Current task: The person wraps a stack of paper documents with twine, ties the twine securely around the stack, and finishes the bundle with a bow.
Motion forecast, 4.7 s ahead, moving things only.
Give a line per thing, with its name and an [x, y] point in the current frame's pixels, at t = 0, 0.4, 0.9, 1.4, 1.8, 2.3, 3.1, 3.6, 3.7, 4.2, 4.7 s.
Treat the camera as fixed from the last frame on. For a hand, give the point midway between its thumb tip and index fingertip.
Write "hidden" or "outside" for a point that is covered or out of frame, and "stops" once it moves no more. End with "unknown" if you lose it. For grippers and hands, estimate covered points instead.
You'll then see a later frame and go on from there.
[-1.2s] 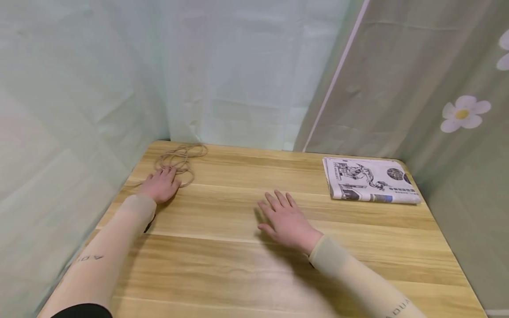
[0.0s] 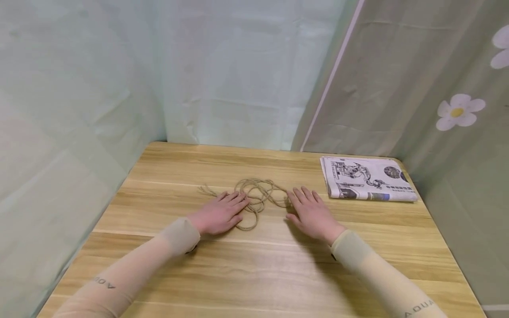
brown jute twine: [255, 194] [263, 201] [262, 203] [273, 205] [272, 209] [286, 216] [286, 217] [278, 213] [276, 209] [274, 207] [270, 205]
left hand: [237, 209] [246, 214] [233, 232] [211, 214] [176, 204] [156, 199] [240, 230] [214, 211] [208, 207] [181, 203] [152, 201]
right hand: [279, 204] [271, 209] [276, 212] [295, 220] [311, 224] [358, 224] [322, 223] [343, 212] [347, 212] [359, 212] [376, 210]

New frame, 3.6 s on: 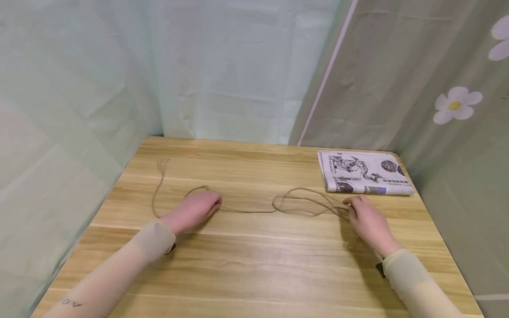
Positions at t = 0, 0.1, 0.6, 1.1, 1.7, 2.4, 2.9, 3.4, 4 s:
brown jute twine: [275, 208] [273, 204] [271, 202] [267, 200] [267, 204] [267, 203] [268, 207] [268, 210] [269, 205]
left hand: [211, 206] [205, 202] [178, 198] [149, 197] [149, 196] [172, 199] [165, 198] stops
right hand: [340, 206] [344, 206] [356, 206] [373, 205] [379, 213] [354, 221] [371, 218] [362, 225] [365, 212]

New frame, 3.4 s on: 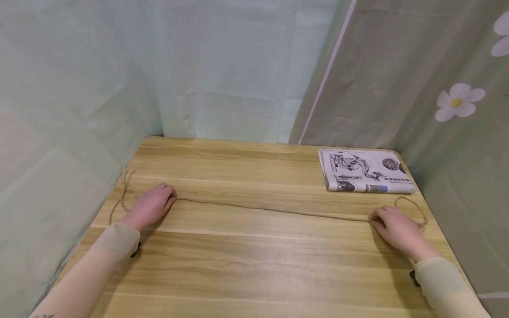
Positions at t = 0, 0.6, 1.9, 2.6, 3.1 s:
left hand: [165, 199] [166, 199] [166, 200] [256, 206] [298, 214]
right hand: [363, 224] [367, 210] [365, 205] [368, 197] [361, 186]

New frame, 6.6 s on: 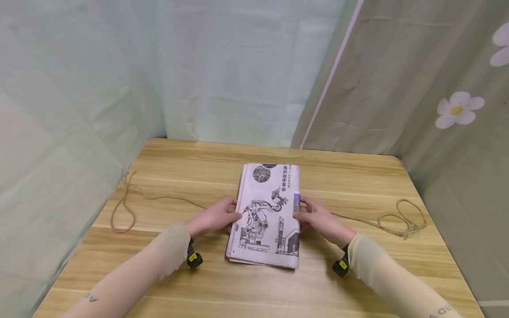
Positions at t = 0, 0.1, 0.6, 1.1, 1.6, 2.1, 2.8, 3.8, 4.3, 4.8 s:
brown jute twine: [197, 205] [197, 205] [197, 205] [197, 205] [197, 205] [197, 205] [197, 205] [197, 205] [213, 207] [228, 210]
left hand: [233, 213] [232, 216] [232, 217] [235, 213] [235, 210] [235, 206] [228, 203] [111, 209] unknown
right hand: [285, 208] [283, 208] [286, 205] [289, 201] [287, 202] [285, 202] [291, 202] [249, 222] [244, 228] [249, 227]

